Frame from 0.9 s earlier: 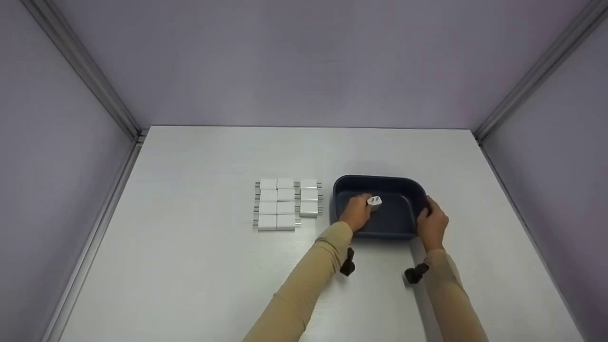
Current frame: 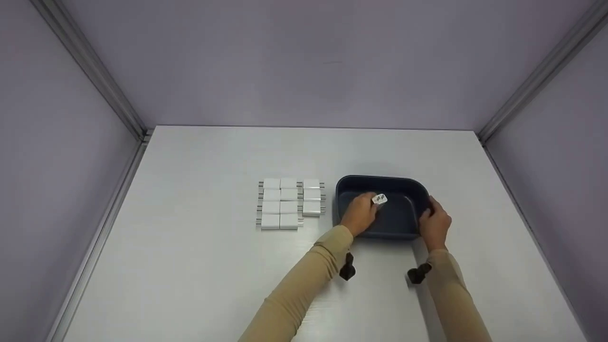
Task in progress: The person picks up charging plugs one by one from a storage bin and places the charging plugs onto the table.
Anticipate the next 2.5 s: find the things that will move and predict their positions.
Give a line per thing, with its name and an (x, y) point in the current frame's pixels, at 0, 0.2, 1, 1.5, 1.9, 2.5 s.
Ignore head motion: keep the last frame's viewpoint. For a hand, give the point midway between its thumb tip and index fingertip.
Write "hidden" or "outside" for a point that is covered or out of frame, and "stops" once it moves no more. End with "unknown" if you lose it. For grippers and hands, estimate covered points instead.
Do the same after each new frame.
white charging plug: (378, 199) (379, 200) (374, 204) (366, 203) (359, 200) (353, 202)
left hand: (377, 199) (377, 199) (373, 203) (366, 203) (359, 200) (353, 201)

